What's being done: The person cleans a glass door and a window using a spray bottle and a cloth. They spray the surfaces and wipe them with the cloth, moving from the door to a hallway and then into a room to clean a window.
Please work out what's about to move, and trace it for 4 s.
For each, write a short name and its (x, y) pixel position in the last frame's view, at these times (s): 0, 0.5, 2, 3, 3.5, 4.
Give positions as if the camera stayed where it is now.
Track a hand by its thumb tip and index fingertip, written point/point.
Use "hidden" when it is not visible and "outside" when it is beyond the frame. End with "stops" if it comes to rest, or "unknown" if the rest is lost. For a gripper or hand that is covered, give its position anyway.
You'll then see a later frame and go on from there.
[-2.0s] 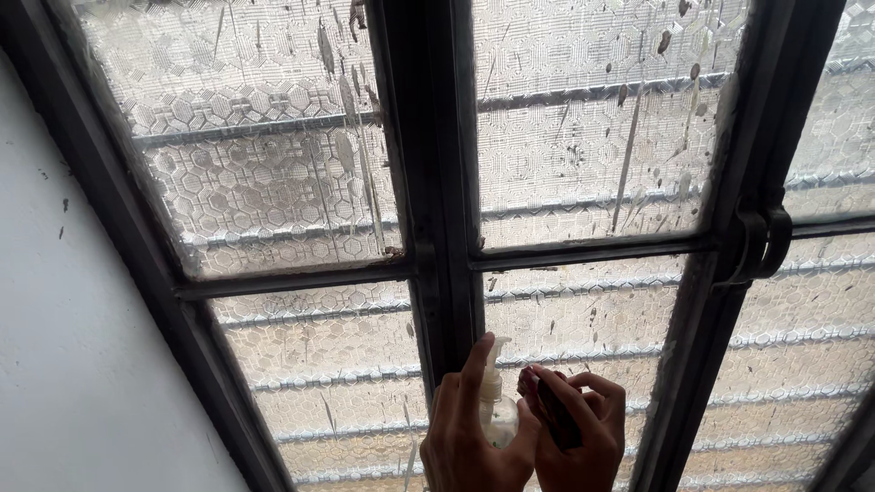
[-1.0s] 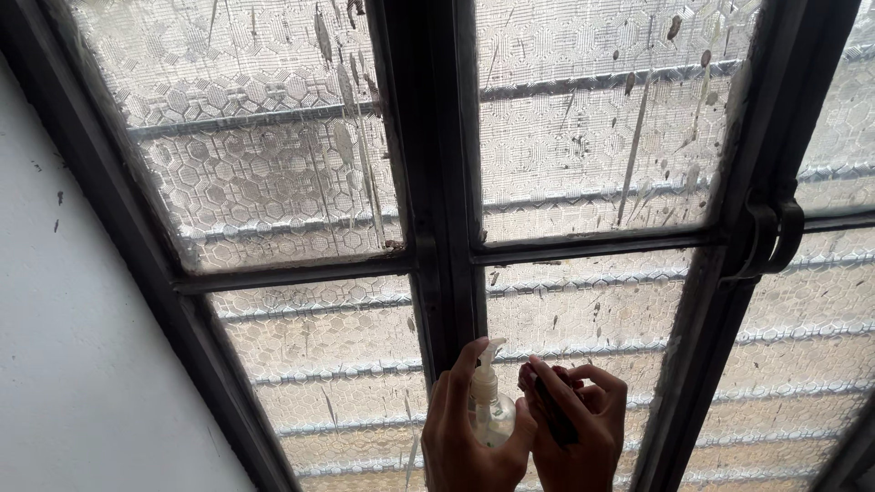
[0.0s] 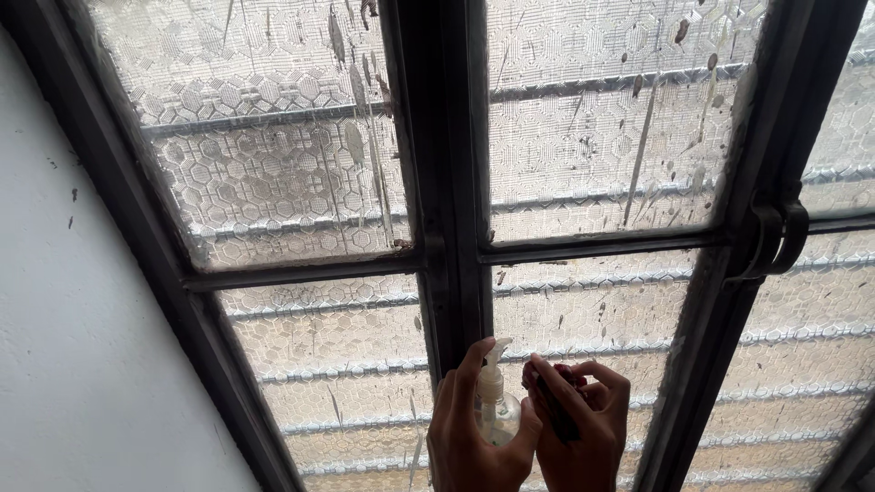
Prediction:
clear pump spray bottle: (496, 405) (498, 405) (497, 404) (503, 396) (524, 354) (526, 359)
dark red patterned cloth: (554, 399) (554, 399) (557, 396) (555, 394) (576, 397) (578, 396)
left hand: (528, 405)/(487, 338) (527, 405)/(488, 339) (529, 405)/(488, 341) (533, 397)/(492, 331) (560, 355)/(521, 304) (565, 362)/(519, 295)
right hand: (527, 396)/(539, 358) (528, 398)/(543, 354) (531, 396)/(550, 352) (538, 397)/(561, 338) (541, 386)/(566, 332) (545, 386)/(570, 331)

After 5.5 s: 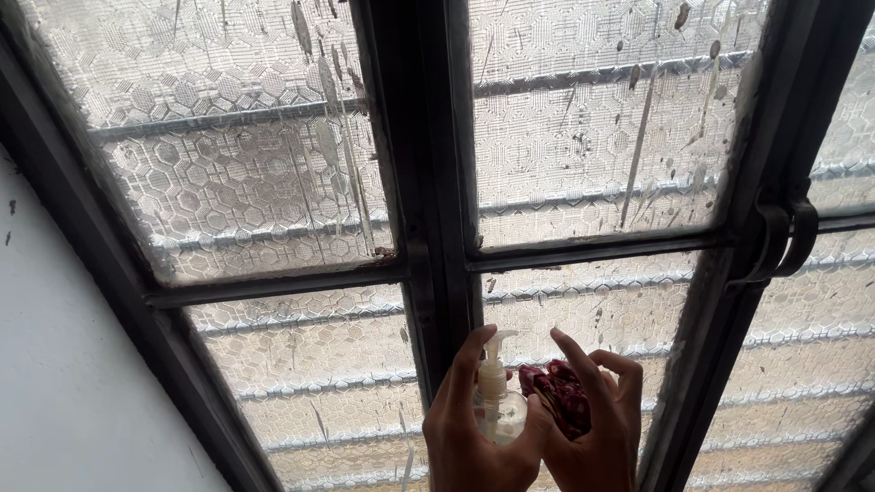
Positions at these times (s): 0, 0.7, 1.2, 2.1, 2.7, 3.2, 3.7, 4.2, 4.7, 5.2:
clear pump spray bottle: (499, 398) (497, 400) (498, 400) (497, 400) (501, 399) (553, 374) (562, 367) (568, 370) (582, 367) (550, 371)
dark red patterned cloth: (558, 398) (565, 400) (570, 398) (565, 396) (574, 394) (613, 389) (619, 385) (621, 384) (635, 389) (616, 387)
left hand: (533, 398)/(490, 325) (535, 401)/(488, 329) (538, 402)/(489, 329) (537, 402)/(488, 330) (539, 402)/(496, 324) (599, 385)/(541, 315) (603, 375)/(570, 317) (604, 380)/(561, 295) (617, 370)/(576, 285) (595, 373)/(546, 300)
right hand: (534, 399)/(558, 336) (539, 401)/(561, 340) (548, 399)/(561, 346) (542, 402)/(561, 336) (546, 396)/(591, 320) (588, 386)/(623, 319) (592, 383)/(624, 315) (600, 381)/(619, 316) (597, 382)/(615, 329) (588, 384)/(604, 314)

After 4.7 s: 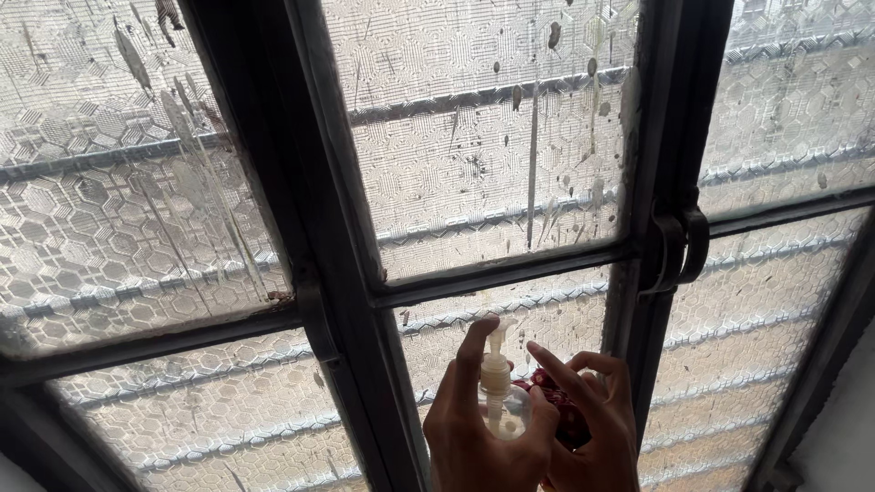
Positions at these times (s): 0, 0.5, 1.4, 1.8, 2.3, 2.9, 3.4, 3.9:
clear pump spray bottle: (502, 395) (469, 403) (450, 416) (449, 416) (446, 419) (447, 422) (453, 423) (456, 418)
dark red patterned cloth: (561, 409) (542, 408) (539, 410) (541, 410) stops
left hand: (537, 393)/(491, 309) (515, 399)/(461, 327) (493, 419)/(443, 340) (492, 420)/(440, 339) (489, 422)/(439, 341) (488, 425)/(439, 345) (496, 425)/(447, 346) (496, 422)/(449, 344)
right hand: (525, 404)/(537, 348) (516, 407)/(526, 333) (519, 418)/(526, 326) (522, 418)/(524, 334) (522, 415)/(526, 340) (521, 419)/(529, 340) (528, 416)/(532, 353) (531, 416)/(526, 358)

